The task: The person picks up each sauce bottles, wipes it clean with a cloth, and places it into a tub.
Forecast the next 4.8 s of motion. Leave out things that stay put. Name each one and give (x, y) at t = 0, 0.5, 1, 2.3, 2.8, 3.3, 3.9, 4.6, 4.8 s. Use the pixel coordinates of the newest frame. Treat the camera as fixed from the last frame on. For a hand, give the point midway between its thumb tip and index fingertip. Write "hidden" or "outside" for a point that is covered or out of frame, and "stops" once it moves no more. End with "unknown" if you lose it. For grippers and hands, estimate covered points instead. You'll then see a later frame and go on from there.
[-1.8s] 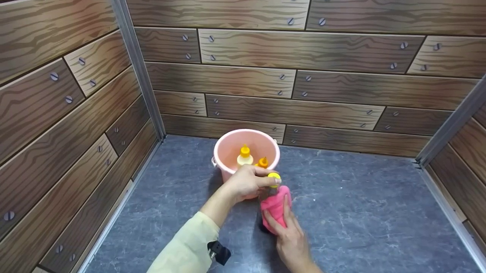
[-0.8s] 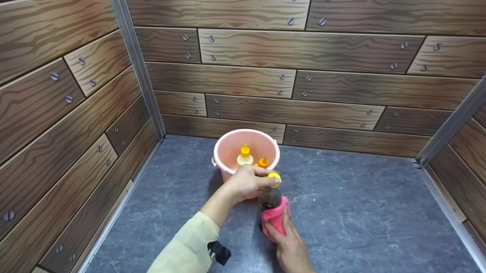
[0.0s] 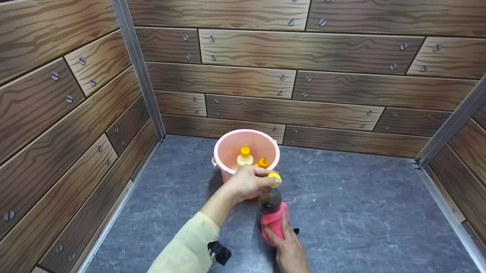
pink cloth with black trim: (275, 223) (275, 227) (280, 232) (310, 225) (312, 221) (307, 211) (289, 202) (279, 198) (279, 198)
right hand: (277, 236) (276, 239) (276, 242) (311, 236) (314, 231) (311, 224) (295, 216) (285, 210) (284, 211)

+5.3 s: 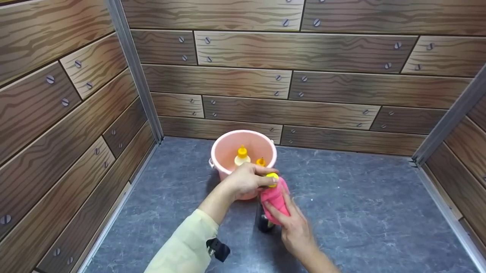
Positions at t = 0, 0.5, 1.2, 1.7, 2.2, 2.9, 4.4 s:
pink cloth with black trim: (276, 202) (275, 206) (276, 214) (275, 219) (275, 222) (283, 229) (332, 227)
right hand: (280, 214) (279, 218) (279, 226) (278, 233) (279, 235) (280, 241) (314, 223)

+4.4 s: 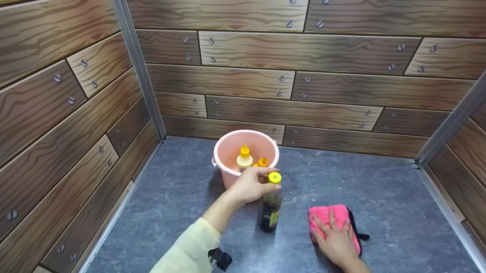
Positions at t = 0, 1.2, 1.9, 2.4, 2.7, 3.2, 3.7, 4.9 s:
dark sauce bottle with yellow cap: (270, 205) (278, 195) (271, 157) (243, 136) (230, 136) (227, 144) (228, 150) (231, 160)
left hand: (287, 183) (288, 168) (267, 127) (235, 104) (227, 106) (233, 117) (237, 127) (243, 143)

